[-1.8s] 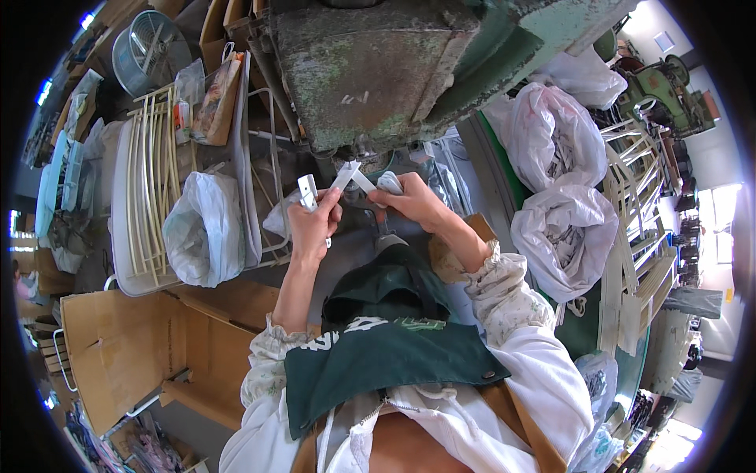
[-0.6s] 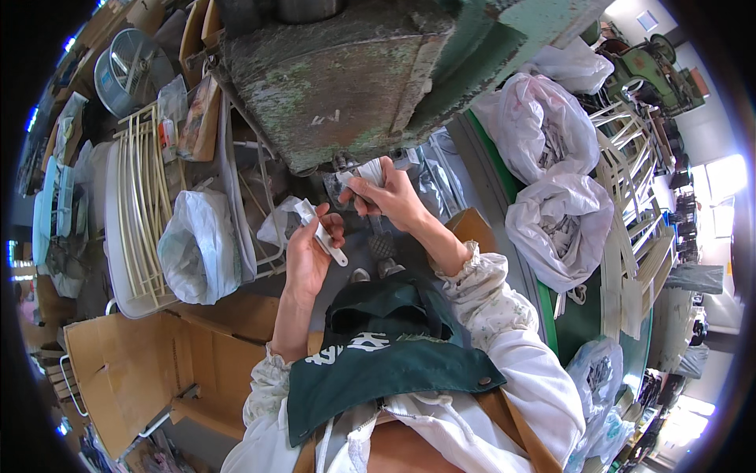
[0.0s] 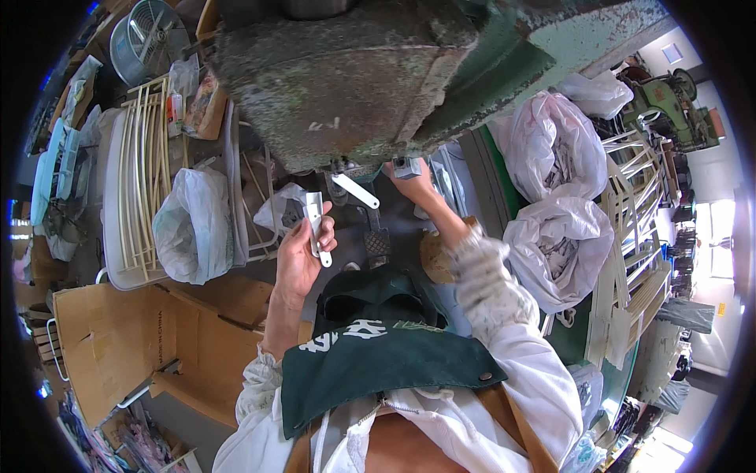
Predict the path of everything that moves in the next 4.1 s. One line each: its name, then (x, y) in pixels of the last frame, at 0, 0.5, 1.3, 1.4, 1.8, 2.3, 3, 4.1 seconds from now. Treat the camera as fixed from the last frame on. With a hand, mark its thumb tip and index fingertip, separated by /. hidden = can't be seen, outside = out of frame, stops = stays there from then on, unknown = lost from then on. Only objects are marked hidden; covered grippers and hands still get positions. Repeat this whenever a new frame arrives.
bunch of white metal strips: (317, 227) (307, 237) (305, 209) (304, 205) (308, 189) (316, 183) (306, 192) (305, 196)
bunch of white metal strips: (406, 168) (410, 168) (389, 168) (386, 168) (370, 168) (369, 178) (381, 184) (370, 183)
left hand: (304, 217)/(326, 206) (311, 222)/(322, 214) (311, 207)/(311, 200) (309, 204)/(308, 196) (320, 188)/(318, 185) (328, 185)/(327, 188) (319, 197)/(319, 203) (306, 199)/(317, 193)
right hand: (385, 172)/(380, 162) (358, 164)/(354, 154) (343, 179)/(342, 174) (340, 176)/(340, 172) (345, 175)/(349, 167) (348, 190)/(354, 200) (356, 196)/(359, 209) (359, 182)/(358, 183)

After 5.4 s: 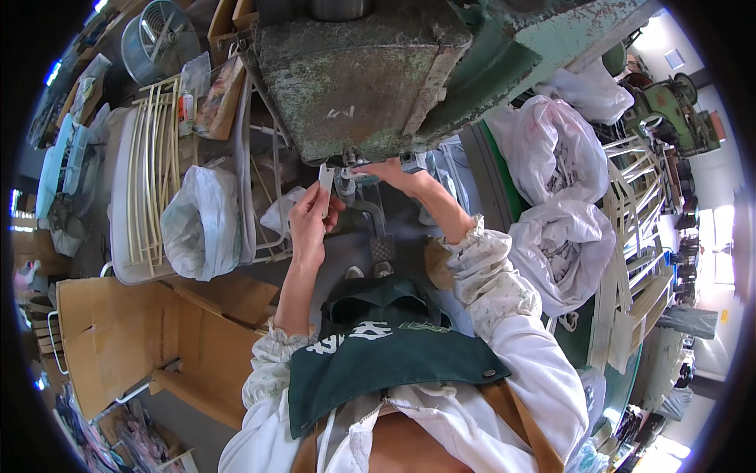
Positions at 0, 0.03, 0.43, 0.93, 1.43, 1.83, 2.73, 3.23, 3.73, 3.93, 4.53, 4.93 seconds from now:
bunch of white metal strips: (326, 187) (328, 186) (324, 188) (341, 182) (333, 188) (333, 181) hidden hidden hidden hidden hidden hidden
white metal strip: (354, 174) (354, 175) (360, 183) (367, 194) (358, 193) (363, 185) hidden hidden hidden hidden hidden hidden
left hand: (323, 189)/(333, 184) (324, 191)/(334, 185) (321, 201)/(331, 191) (335, 185)/(345, 190) (328, 196)/(335, 206) (326, 187)/(333, 200) (341, 198)/(349, 197) (244, 224)/(243, 226) (205, 219)/(198, 228) (214, 211)/(208, 219) (201, 229)/(201, 231) (213, 230)/(213, 232)
right hand: (364, 168)/(361, 157) (359, 170)/(357, 158) (348, 167)/(351, 148) (362, 194)/(370, 201) (364, 203)/(369, 215) (366, 197)/(369, 210) (355, 181)/(353, 188) (395, 186)/(393, 184) (388, 172)/(387, 168) (392, 173)/(391, 169) (394, 178)/(390, 174) (365, 181)/(362, 176)

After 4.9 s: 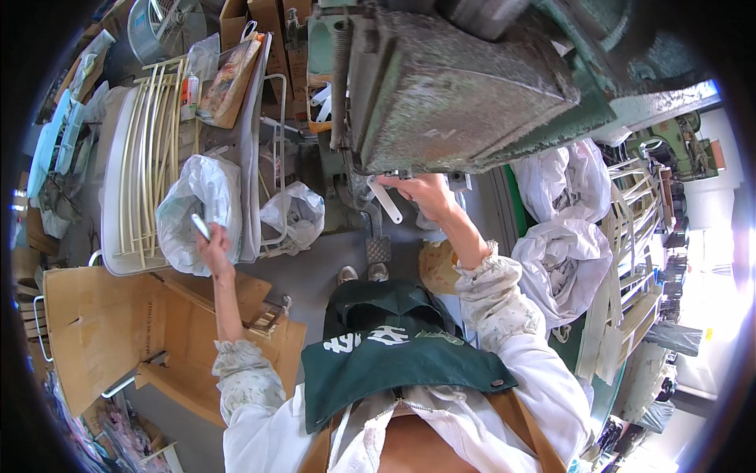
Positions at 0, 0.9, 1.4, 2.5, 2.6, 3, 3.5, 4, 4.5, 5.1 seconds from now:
bunch of white metal strips: hidden (465, 220) (435, 237) (432, 200) (439, 200) (419, 193) (395, 185) (393, 200) stops
white metal strip: (385, 201) (385, 201) (385, 201) (392, 192) (395, 189) hidden hidden hidden hidden hidden
bunch of white metal strips: (202, 227) (361, 248) (319, 219) (321, 187) (318, 186) (312, 213) (332, 207) (329, 205) (331, 220) (352, 218)
white metal strip: hidden (388, 216) (341, 207) (359, 186) (358, 187) hidden hidden hidden hidden hidden
left hand: (215, 223)/(215, 225) (378, 251)/(366, 252) (352, 213)/(361, 211) (351, 194)/(355, 200) (340, 195)/(346, 200) (322, 207)/(334, 206) (334, 201)/(349, 199) (337, 204)/(347, 205) (329, 218)/(338, 204) (347, 212)/(362, 220)
right hand: (388, 186)/(386, 180) (420, 214)/(412, 220) (390, 229)/(392, 228) (390, 204)/(390, 215) (404, 199)/(401, 207) (534, 190)/(534, 186) (381, 189)/(377, 190) (390, 216)/(395, 225) (379, 157)/(381, 153) (393, 159)/(393, 154)

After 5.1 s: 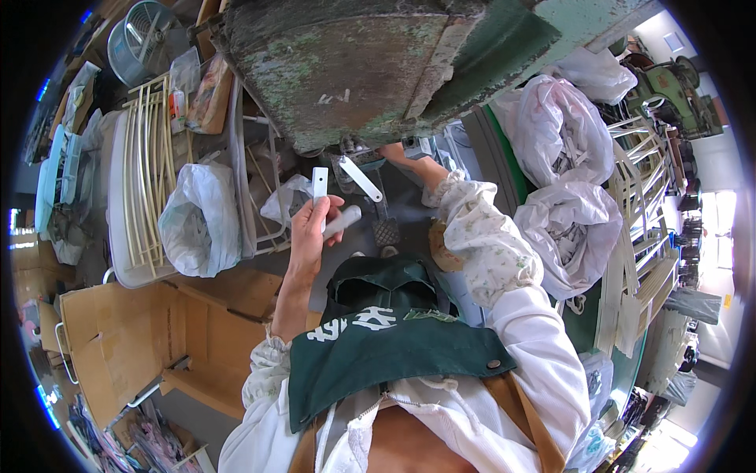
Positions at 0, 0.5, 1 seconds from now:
bunch of white metal strips: (326, 207) (311, 212) (327, 191)
left hand: (320, 202)/(336, 208) (315, 206)/(335, 208) (326, 187)/(341, 198)
right hand: (370, 143)/(369, 138) (364, 153)/(361, 135) (348, 170)/(353, 166)

